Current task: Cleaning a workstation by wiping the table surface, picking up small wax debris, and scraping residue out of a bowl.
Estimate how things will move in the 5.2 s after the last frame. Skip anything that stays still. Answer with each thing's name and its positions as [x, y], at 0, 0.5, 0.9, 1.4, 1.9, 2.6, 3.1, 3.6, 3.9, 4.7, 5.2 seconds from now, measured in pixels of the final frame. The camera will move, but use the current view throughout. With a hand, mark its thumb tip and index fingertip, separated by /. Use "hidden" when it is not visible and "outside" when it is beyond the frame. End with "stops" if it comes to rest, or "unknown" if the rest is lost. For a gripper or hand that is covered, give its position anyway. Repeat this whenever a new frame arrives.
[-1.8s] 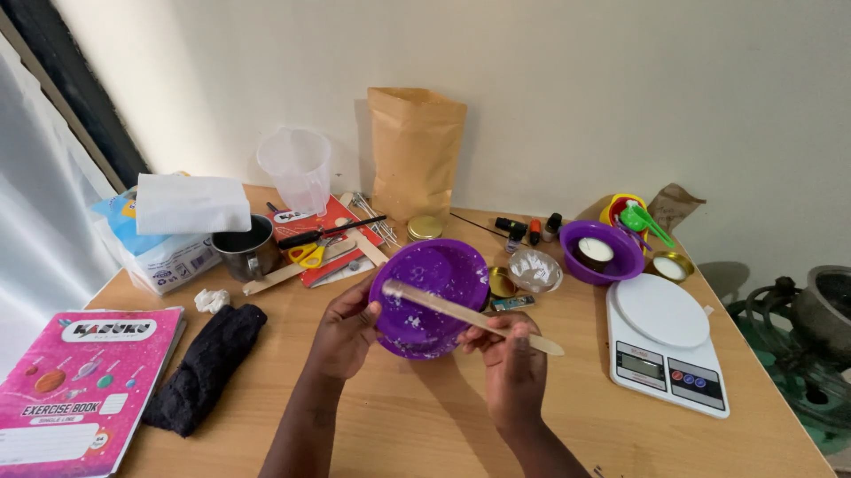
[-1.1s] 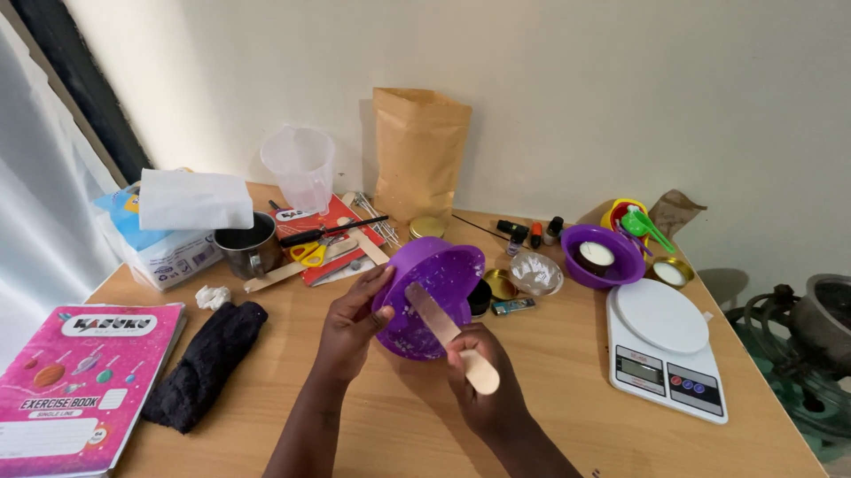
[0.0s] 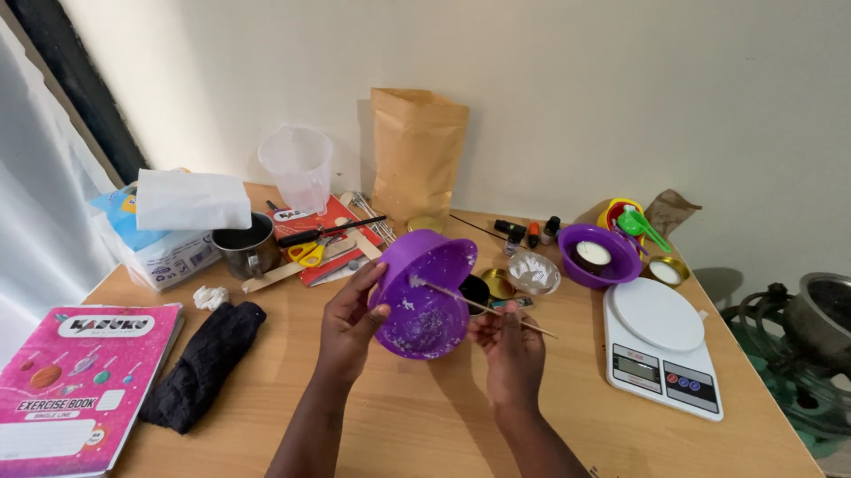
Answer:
flat wooden craft stick: [483, 307] [491, 309] [509, 302] [507, 305] [499, 307] [487, 323] [481, 320] [476, 325] [483, 325] [474, 310] [465, 306]
left hand: [389, 307]/[384, 268] [402, 313]/[399, 277] [395, 309]/[391, 272] [390, 305]/[383, 270] [395, 305]/[389, 270] [392, 304]/[382, 267] [393, 309]/[387, 272] [402, 314]/[399, 278] [399, 311]/[394, 276] [389, 312]/[387, 270] [379, 307]/[378, 265]
right hand: [513, 306]/[493, 314] [516, 303]/[501, 309] [530, 307]/[518, 312] [525, 316]/[517, 318] [520, 316]/[510, 320] [514, 315]/[497, 329] [511, 324]/[496, 333] [496, 328]/[486, 335] [501, 327]/[492, 334] [513, 320]/[492, 320] [518, 309]/[494, 316]

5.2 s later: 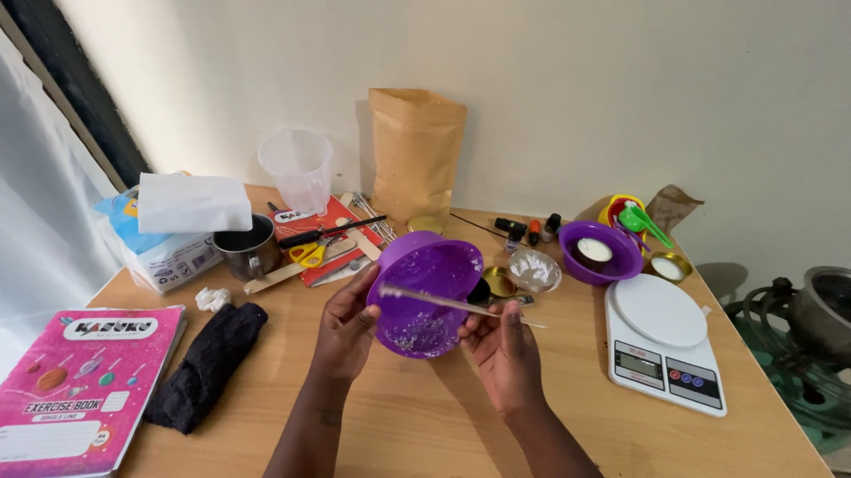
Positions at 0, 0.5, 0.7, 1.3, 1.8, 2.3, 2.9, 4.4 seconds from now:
purple plastic bowl: [427, 274] [396, 260] [373, 250] [353, 245] [357, 248] [421, 265] [417, 271] [407, 281]
flat wooden craft stick: [461, 305] [474, 313] [478, 319] [472, 306] [488, 302] [471, 330] [463, 331] [460, 337]
left hand: [376, 308]/[374, 265] [354, 297]/[343, 258] [336, 286]/[324, 251] [319, 274]/[309, 252] [337, 276]/[316, 250] [394, 301]/[381, 264] [409, 318]/[384, 259] [401, 319]/[377, 281]
right hand: [514, 307]/[491, 315] [508, 308]/[491, 320] [510, 313]/[495, 328] [513, 307]/[497, 294] [530, 301]/[507, 296] [463, 327]/[460, 328] [463, 334]/[457, 334] [460, 337]/[452, 338]

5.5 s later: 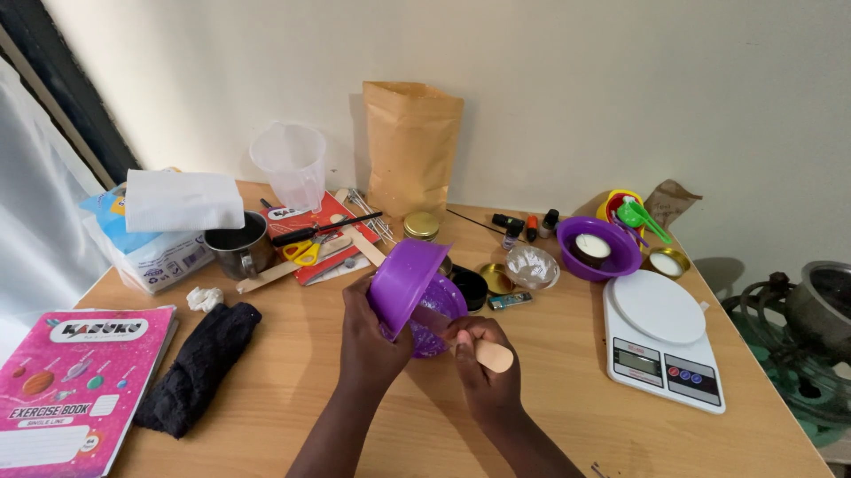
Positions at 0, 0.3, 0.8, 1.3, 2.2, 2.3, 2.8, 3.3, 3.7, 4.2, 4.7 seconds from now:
purple plastic bowl: [408, 283] [413, 284] [398, 282] [388, 273] [389, 277] [397, 281] [397, 282] [373, 271] [374, 269] [392, 278] [372, 269]
flat wooden craft stick: [460, 336] [464, 338] [490, 327] [465, 332] [482, 328] [477, 330] [474, 332] [489, 327] [482, 320] [469, 332] [477, 317]
left hand: [405, 324]/[376, 278] [405, 329]/[378, 278] [402, 320]/[369, 279] [376, 311]/[353, 294] [383, 312]/[355, 289] [388, 313]/[362, 294] [392, 317]/[368, 296] [361, 304]/[339, 290] [362, 305]/[339, 289] [386, 316]/[359, 296] [365, 304]/[339, 292]
right hand: [462, 338]/[453, 337] [464, 338]/[455, 338] [500, 324]/[490, 326] [472, 329]/[461, 329] [495, 324]/[486, 327] [486, 324]/[479, 327] [482, 335]/[470, 332] [498, 329]/[483, 320] [506, 316]/[487, 308] [478, 332]/[460, 327] [497, 329]/[491, 315]

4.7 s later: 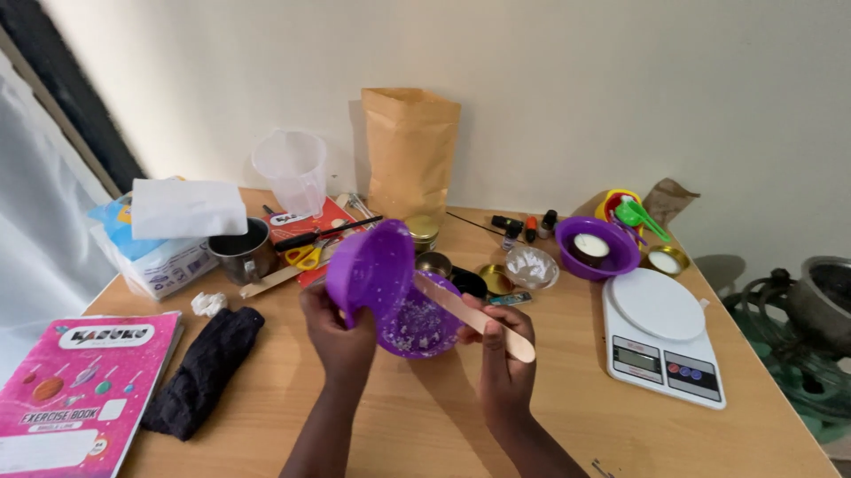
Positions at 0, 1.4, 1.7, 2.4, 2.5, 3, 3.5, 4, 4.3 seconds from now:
purple plastic bowl: [371, 271] [401, 285] [391, 278] [389, 281] [391, 280] [390, 282] [392, 281] [389, 275] [407, 282]
flat wooden craft stick: [473, 316] [476, 333] [464, 337] [494, 313] [489, 317] [499, 317] [471, 331] [469, 312] [455, 322]
left hand: [364, 305]/[339, 293] [397, 320]/[372, 276] [391, 309]/[361, 276] [369, 316]/[354, 259] [370, 315]/[352, 259] [379, 313]/[355, 261] [372, 312]/[352, 262] [339, 300]/[336, 256] [345, 294]/[368, 256]
right hand: [493, 328]/[487, 314] [493, 323]/[487, 334] [477, 332]/[468, 339] [510, 331]/[506, 330] [509, 329]/[503, 330] [515, 335]/[512, 336] [492, 332]/[484, 334] [506, 326]/[486, 314] [481, 326]/[471, 326]

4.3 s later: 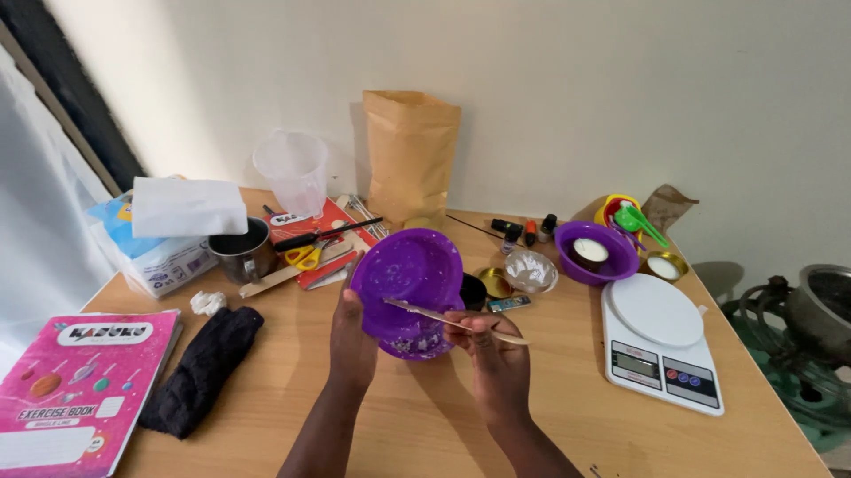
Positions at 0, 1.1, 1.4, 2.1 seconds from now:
purple plastic bowl: [407, 281] [430, 288] [430, 293] [415, 282]
flat wooden craft stick: [455, 321] [451, 327] [486, 317] [474, 341]
left hand: [345, 293]/[367, 255] [378, 288]/[395, 271] [377, 288]/[396, 270] [369, 289]/[375, 258]
right hand: [481, 325]/[470, 325] [461, 342]/[458, 341] [499, 357]/[492, 338] [480, 345]/[483, 349]

